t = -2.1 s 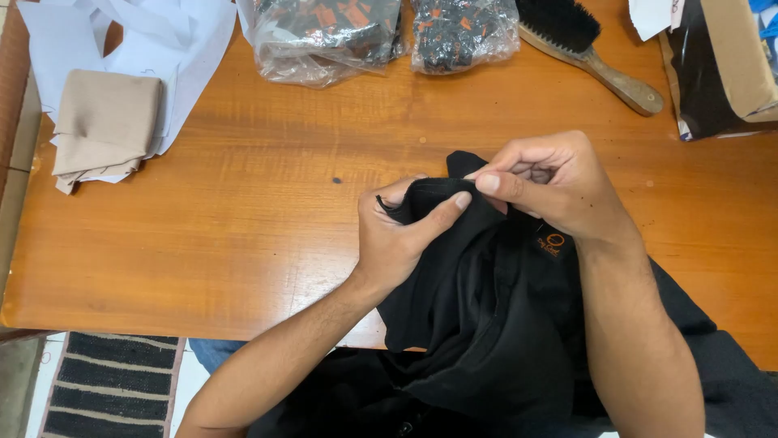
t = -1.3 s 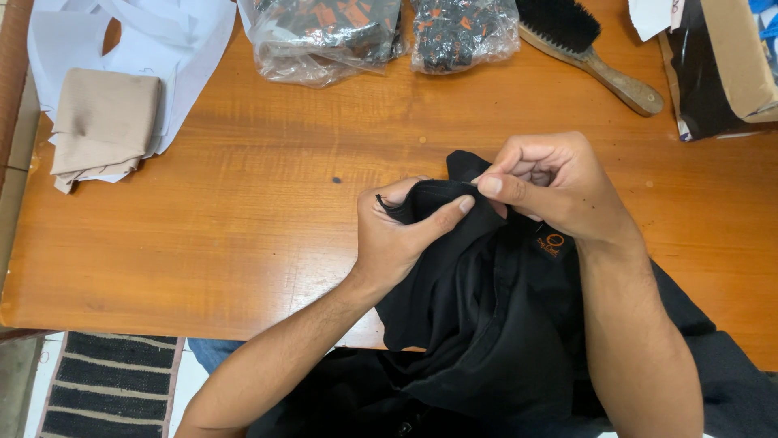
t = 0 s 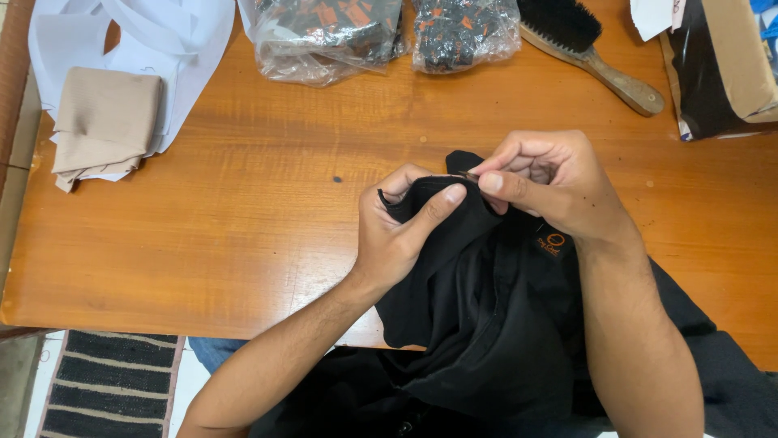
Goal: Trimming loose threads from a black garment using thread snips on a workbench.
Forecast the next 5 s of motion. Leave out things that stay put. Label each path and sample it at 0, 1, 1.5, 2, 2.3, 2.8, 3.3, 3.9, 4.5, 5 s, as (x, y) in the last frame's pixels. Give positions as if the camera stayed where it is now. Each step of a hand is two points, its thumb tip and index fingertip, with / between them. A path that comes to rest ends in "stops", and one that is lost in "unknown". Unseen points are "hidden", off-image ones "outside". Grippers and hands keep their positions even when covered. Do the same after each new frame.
thread snips: (494, 183) (498, 186) (497, 181) (497, 185) (497, 186) (498, 180) (497, 186) (497, 182) (501, 172) (511, 173)
left hand: (459, 190)/(454, 190) (466, 190)/(458, 193) (461, 188)/(452, 196) (464, 187)/(455, 196) (466, 188)/(456, 194) (463, 190)/(454, 196) (461, 191)/(452, 199) (460, 190)/(449, 202) (437, 167)/(435, 171) (456, 178)/(444, 191)
right hand: (484, 179)/(474, 176) (485, 182)/(476, 180) (485, 173)/(476, 178) (482, 179)/(473, 181) (481, 179)/(475, 183) (485, 171)/(476, 181) (483, 182)/(474, 182) (483, 174)/(477, 181) (486, 178)/(480, 154) (477, 192)/(484, 156)

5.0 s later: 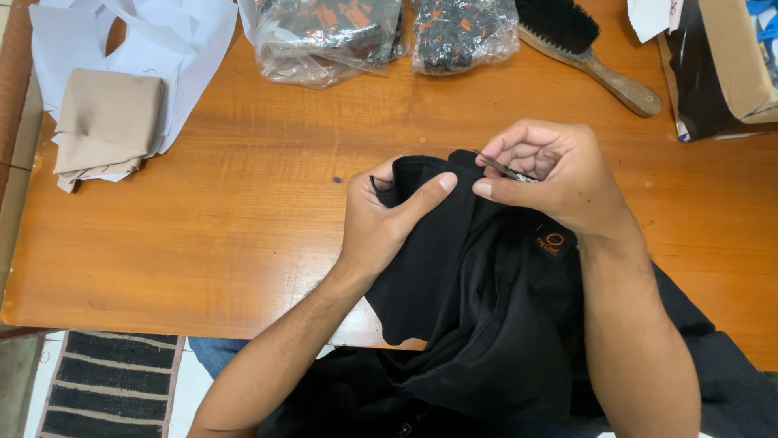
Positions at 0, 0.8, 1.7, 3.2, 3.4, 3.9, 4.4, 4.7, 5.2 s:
thread snips: (509, 173) (493, 182) (491, 181) (485, 177) (486, 175) (486, 175) (517, 172) (530, 157) (507, 175)
left hand: (455, 177)/(443, 190) (472, 187)/(449, 212) (471, 187)/(455, 204) (451, 175)/(431, 201) (453, 175)/(433, 201) (456, 176)/(435, 200) (457, 171)/(451, 180) (454, 189)/(450, 194) (457, 190)/(455, 189)
right hand: (476, 191)/(483, 156) (483, 174)/(473, 176) (476, 172)/(467, 176) (478, 169)/(462, 170) (475, 166)/(461, 172) (476, 164)/(462, 170) (482, 187)/(486, 179) (520, 163)/(505, 163) (481, 187)/(474, 178)

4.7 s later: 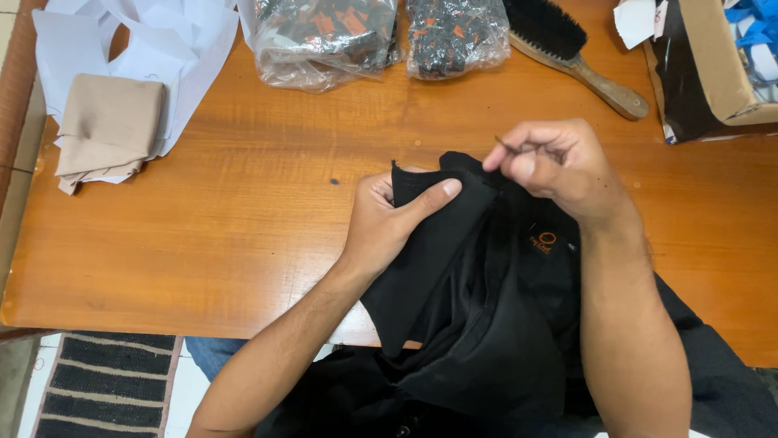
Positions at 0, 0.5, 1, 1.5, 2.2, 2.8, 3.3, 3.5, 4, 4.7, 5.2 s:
thread snips: (520, 156) (498, 173) (487, 178) (493, 174) (494, 179) (492, 174) (484, 178) (485, 179) (484, 181) (494, 182) (504, 161)
left hand: (448, 187)/(444, 192) (450, 188)/(448, 187) (449, 190)/(448, 189) (449, 182)/(454, 165) (454, 185)/(451, 172) (456, 182)/(453, 171) (453, 181)/(449, 171) (452, 181)/(450, 172) (453, 186)/(452, 178) (451, 178)/(449, 167) (429, 161)/(430, 164)
right hand: (510, 161)/(496, 162) (473, 185)/(467, 176) (478, 178)/(467, 166) (476, 186)/(472, 158) (468, 191)/(468, 173) (482, 164)/(464, 159) (476, 176)/(464, 172) (477, 176)/(467, 172) (472, 175)/(464, 177) (470, 196)/(470, 182) (483, 176)/(485, 166)

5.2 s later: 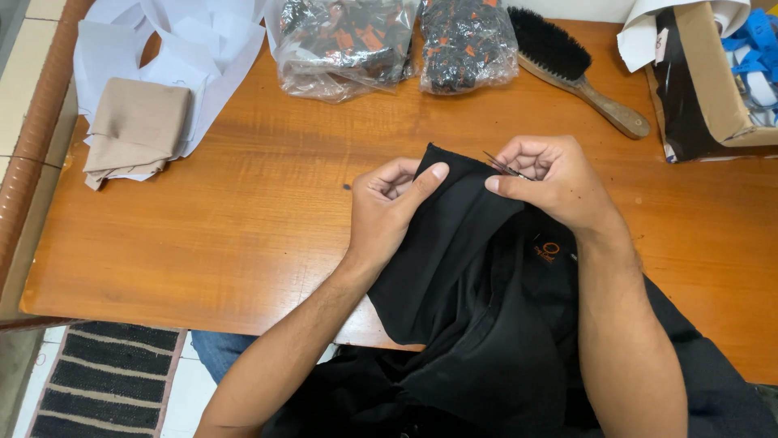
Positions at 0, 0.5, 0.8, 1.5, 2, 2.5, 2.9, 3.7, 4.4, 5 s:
thread snips: (512, 172) (513, 189) (520, 186) (505, 174) (498, 181) (478, 181) (481, 182) stops
left hand: (441, 168)/(442, 171) (464, 191)/(462, 185) (467, 201)/(464, 213) (455, 184)/(458, 176) (442, 173)/(448, 171) (447, 180)/(451, 183) (451, 179)/(456, 179) (460, 186)/(459, 191) (456, 184)/(457, 189) (454, 183)/(456, 184)
right hand: (491, 185)/(493, 175) (480, 205)/(485, 183) (489, 196)/(492, 181) (494, 177)/(481, 171) (493, 178)/(474, 182) (476, 172)/(458, 167) (477, 174)/(460, 173) (477, 177)/(466, 183) (479, 176)/(467, 178) (478, 175)/(470, 184)

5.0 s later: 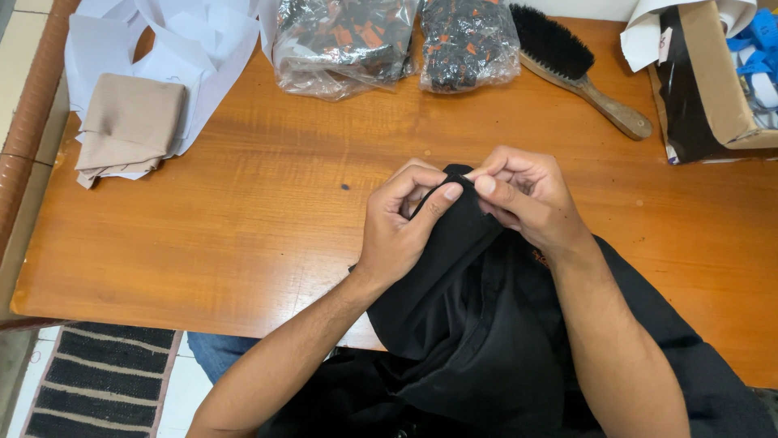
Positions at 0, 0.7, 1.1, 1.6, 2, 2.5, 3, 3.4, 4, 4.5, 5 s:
black garment: (486, 322) (487, 323) (487, 324) (485, 323) (483, 325) (487, 328) (485, 327) (480, 328) (469, 328) stops
thread snips: (485, 187) (486, 189) (488, 181) (495, 197) (494, 183) (498, 178) (501, 181) (503, 174) (502, 179) (490, 182) (493, 181)
left hand: (455, 186)/(456, 187) (454, 186)/(455, 187) (451, 184)/(452, 188) (433, 171)/(444, 182) (438, 174)/(443, 168) (443, 174)/(432, 146) (448, 180)/(438, 158) (458, 188)/(453, 174) (441, 168)/(441, 155) (442, 175)/(443, 158) (442, 176)/(443, 159)
right hand: (479, 178)/(471, 187) (478, 180)/(475, 191) (487, 173)/(472, 172) (470, 201)/(472, 193) (472, 186)/(474, 182) (474, 180)/(475, 174) (469, 179)/(473, 172) (472, 171)/(475, 164) (462, 169)/(481, 142) (452, 170)/(465, 149) (457, 167)/(469, 148)

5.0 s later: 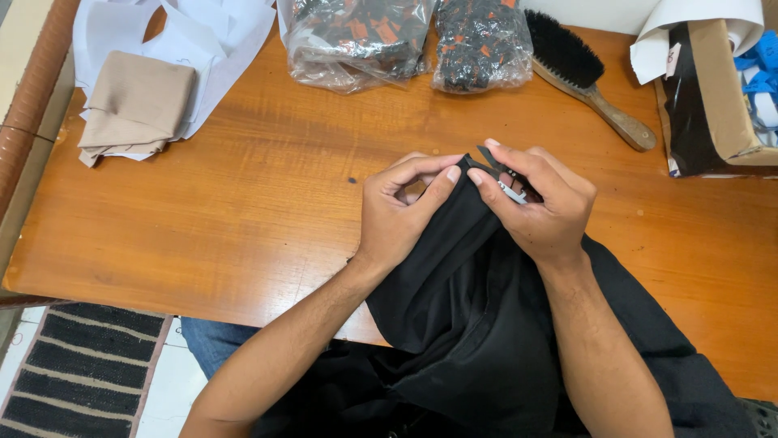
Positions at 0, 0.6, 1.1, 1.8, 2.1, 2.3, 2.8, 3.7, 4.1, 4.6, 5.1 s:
black garment: (480, 319) (481, 320) (481, 321) (481, 321) (481, 319) (480, 318) (480, 319) (507, 337) stops
thread snips: (508, 179) (507, 181) (508, 186) (507, 186) (516, 162) (504, 179) (502, 177) (512, 159) (518, 154) (528, 151) (526, 151)
left hand: (457, 172)/(460, 155) (460, 171)/(462, 155) (459, 173)/(462, 157) (459, 172)/(461, 157) (436, 161)/(445, 150) (424, 155)/(433, 146) (459, 166)/(455, 160) (545, 243)/(535, 190) (545, 212)/(545, 211) (361, 121)/(348, 120) (544, 207)/(544, 199)
right hand: (473, 164)/(487, 145) (474, 165)/(483, 149) (477, 166)/(479, 157) (476, 168)/(481, 157) (500, 145)/(500, 127) (472, 188)/(480, 173) (472, 185)/(479, 179) (487, 154)/(500, 152) (493, 163)/(512, 153) (505, 146)/(517, 153) (505, 154)/(521, 152)

